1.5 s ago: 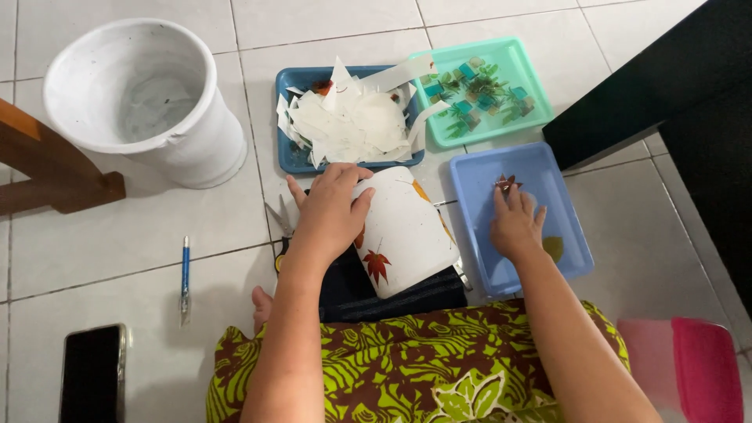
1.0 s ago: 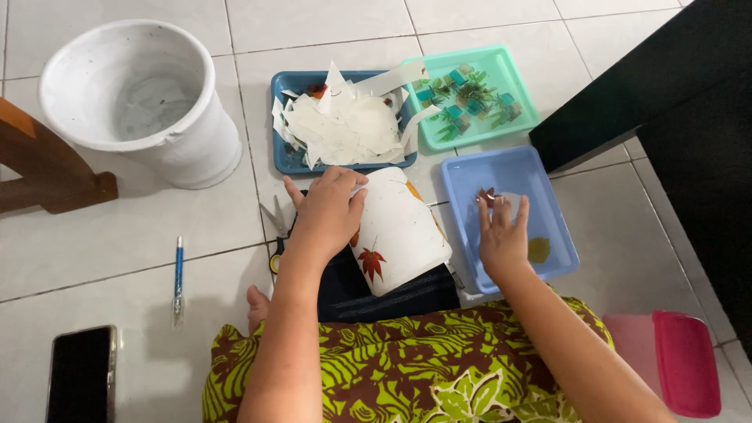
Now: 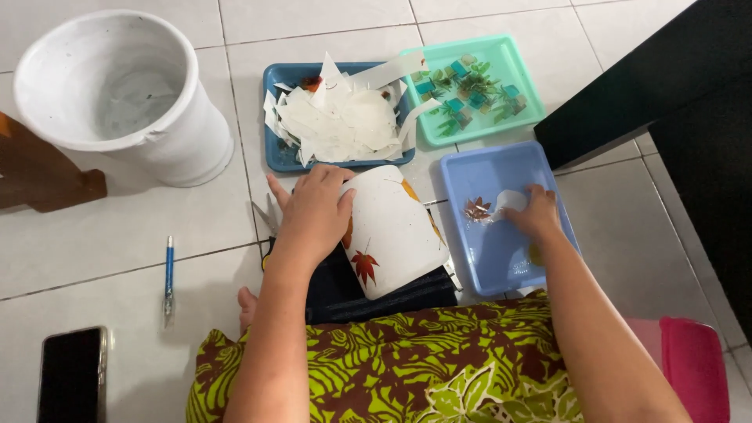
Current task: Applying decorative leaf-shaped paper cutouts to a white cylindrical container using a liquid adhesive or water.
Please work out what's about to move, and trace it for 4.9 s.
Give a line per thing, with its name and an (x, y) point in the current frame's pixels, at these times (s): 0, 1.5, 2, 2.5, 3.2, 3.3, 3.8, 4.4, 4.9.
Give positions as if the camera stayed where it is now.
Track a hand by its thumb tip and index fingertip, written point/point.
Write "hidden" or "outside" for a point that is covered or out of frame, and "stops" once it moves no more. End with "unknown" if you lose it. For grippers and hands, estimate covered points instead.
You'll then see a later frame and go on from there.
red maple leaf cutout: (477, 210) (471, 208) (472, 210) (475, 205) (507, 163) (494, 168) (406, 238) stops
white backing paper piece: (509, 203) (481, 214) (475, 217) (475, 212) (504, 174) (494, 180) (408, 258) (413, 254) (421, 254)
left hand: (350, 191)/(350, 176) (352, 191)/(352, 178) (352, 191)/(352, 177) (351, 191)/(352, 177) (358, 194)/(353, 176) (360, 205)/(348, 177) (369, 206)/(351, 174) (406, 257)/(350, 171) (404, 267)/(352, 170)
right hand: (504, 213)/(529, 190) (494, 203)/(495, 201) (471, 211)/(479, 204) (481, 207)/(487, 197) (513, 166)/(520, 157) (505, 168)/(508, 159) (415, 238)/(424, 221) (418, 236)/(429, 218) (436, 229)/(432, 215)

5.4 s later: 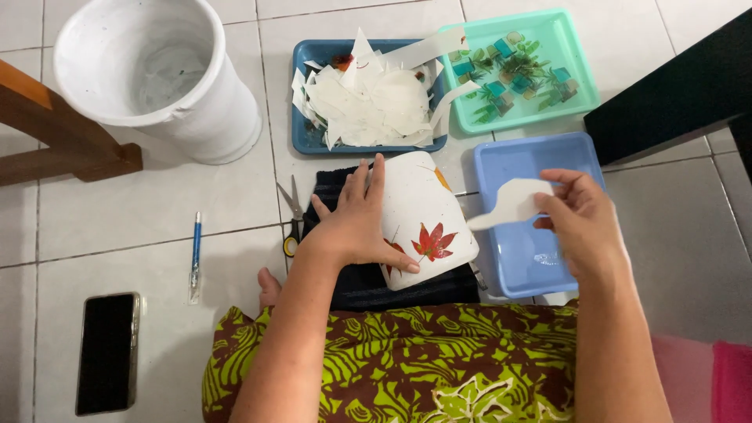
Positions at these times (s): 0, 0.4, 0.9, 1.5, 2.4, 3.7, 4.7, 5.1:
red maple leaf cutout: (434, 243) (441, 238) (445, 232) (445, 233) (439, 239) stops
white backing paper piece: (517, 201) (536, 192) (506, 196) (487, 210) (492, 208) (412, 149) (469, 187) (472, 73)
left hand: (419, 271)/(377, 157) (447, 230)/(382, 154) (450, 224)/(383, 154) (440, 225)/(383, 156) (438, 216)/(384, 158) (386, 153)/(387, 142) (438, 203)/(446, 182) (325, 124)/(335, 109)
right hand: (541, 194)/(541, 177) (561, 186)/(563, 165) (520, 194)/(487, 199) (504, 217)/(472, 233) (516, 215)/(475, 196) (456, 210)/(460, 211) (488, 195)/(496, 165) (500, 92)/(506, 64)

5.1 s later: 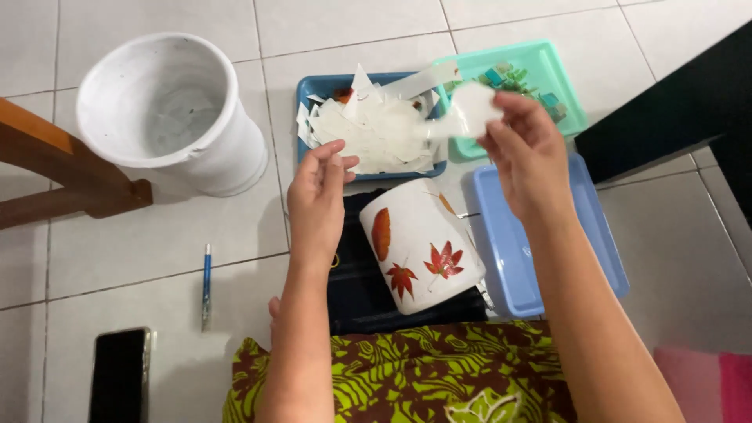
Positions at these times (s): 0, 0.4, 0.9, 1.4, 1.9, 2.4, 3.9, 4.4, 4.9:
white backing paper piece: (468, 112) (373, 132) (373, 132) hidden hidden hidden hidden hidden hidden
left hand: (334, 160)/(342, 145) (289, 149)/(305, 133) (365, 184)/(357, 165) (424, 261)/(386, 183) (430, 295)/(395, 186) (442, 296)/(402, 188) (438, 298)/(399, 187) (443, 297)/(401, 186) (446, 295)/(401, 185)
right hand: (493, 124)/(497, 99) (443, 158)/(421, 162) (453, 155)/(443, 133) (445, 297)/(429, 283) (457, 266)/(451, 250) (455, 260)/(457, 242) (493, 243)/(491, 227) (463, 253)/(468, 236) (467, 250)/(471, 235)

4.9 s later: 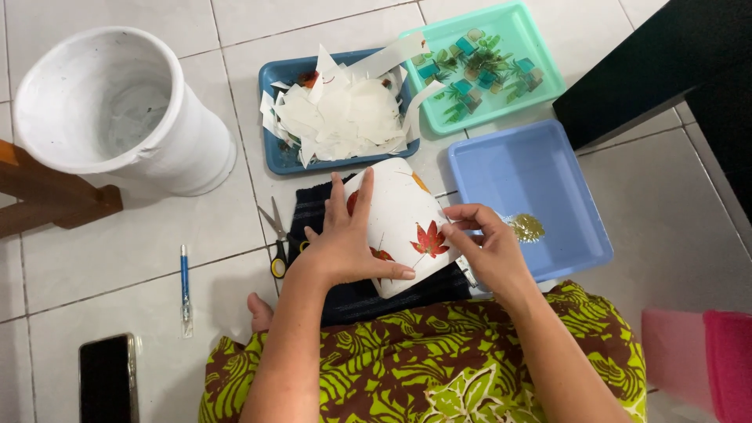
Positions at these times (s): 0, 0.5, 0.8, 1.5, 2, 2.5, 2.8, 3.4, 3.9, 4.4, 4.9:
yellow leaf cutout: (526, 228) (526, 228) (526, 228) (526, 228) (526, 228) (526, 228) (489, 234) (471, 253) (516, 232) (306, 212) (334, 220)
left hand: (417, 281)/(366, 171) (419, 256)/(367, 171) (416, 264)/(367, 171) (418, 269)/(366, 170) (417, 269)/(366, 171) (363, 193)/(326, 154) (338, 190)/(309, 158) (328, 195)/(314, 178) (320, 199)/(308, 178) (317, 201)/(304, 184) (327, 198)/(308, 179)
right hand: (440, 232)/(444, 216) (459, 227)/(454, 215) (448, 230)/(435, 218) (460, 222)/(443, 218) (465, 226)/(454, 212) (523, 207)/(519, 207) (515, 218)/(526, 194) (502, 234)/(516, 244) (547, 225)/(548, 223) (426, 152)/(432, 154) (398, 191)/(403, 195)

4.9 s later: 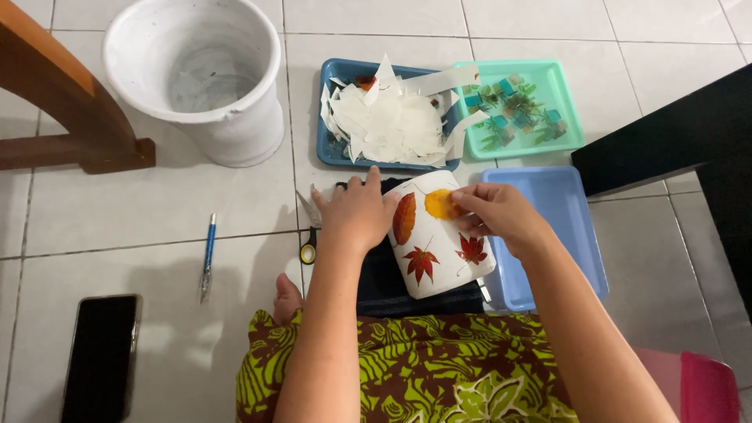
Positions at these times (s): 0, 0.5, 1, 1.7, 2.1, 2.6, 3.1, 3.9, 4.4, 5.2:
metal tweezers: (484, 290) (484, 290) (484, 290) (484, 290) (484, 290) (484, 290) (484, 290) (484, 290) (484, 290) (468, 264)
left hand: (396, 189)/(371, 171) (414, 184)/(411, 179) (419, 172)/(416, 179) (414, 173)/(416, 175) (439, 193)/(416, 166) (413, 155)/(403, 146) (519, 344)/(487, 347) outside outside (409, 181)/(399, 165)
right hand: (454, 196)/(452, 202) (462, 205)/(463, 203) (462, 204)/(463, 199) (472, 202)/(485, 198) (474, 228)/(460, 214) (530, 231)/(528, 209) (475, 335)/(471, 331) (461, 399)/(451, 352) (453, 391)/(443, 360) (466, 268)/(473, 260)

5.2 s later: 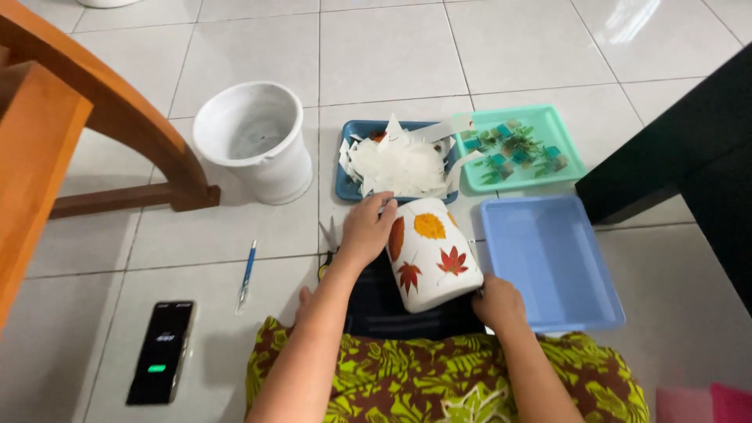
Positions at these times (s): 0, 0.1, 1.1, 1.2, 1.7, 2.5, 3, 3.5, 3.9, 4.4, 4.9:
metal tweezers: (479, 293) (487, 293) (412, 215) (410, 221) (408, 223) (412, 221) (415, 221) (419, 215) (419, 206) (459, 212) (434, 213)
left hand: (396, 205)/(393, 194) (394, 198)/(395, 194) (398, 200)/(405, 215) (396, 199)/(402, 216) (400, 205)/(407, 209) (401, 202)/(407, 214) (399, 200)/(408, 212) (400, 192)/(402, 218) (403, 205)/(410, 210) stops
right hand: (477, 297)/(485, 290) (481, 296)/(488, 292) (416, 235)/(423, 219) (413, 233)/(416, 220) (412, 236)/(415, 220) (422, 247)/(421, 228) (432, 245)/(427, 230) (430, 237)/(430, 220) (428, 224)/(433, 218) (439, 229)/(466, 231) (441, 229)/(438, 244)

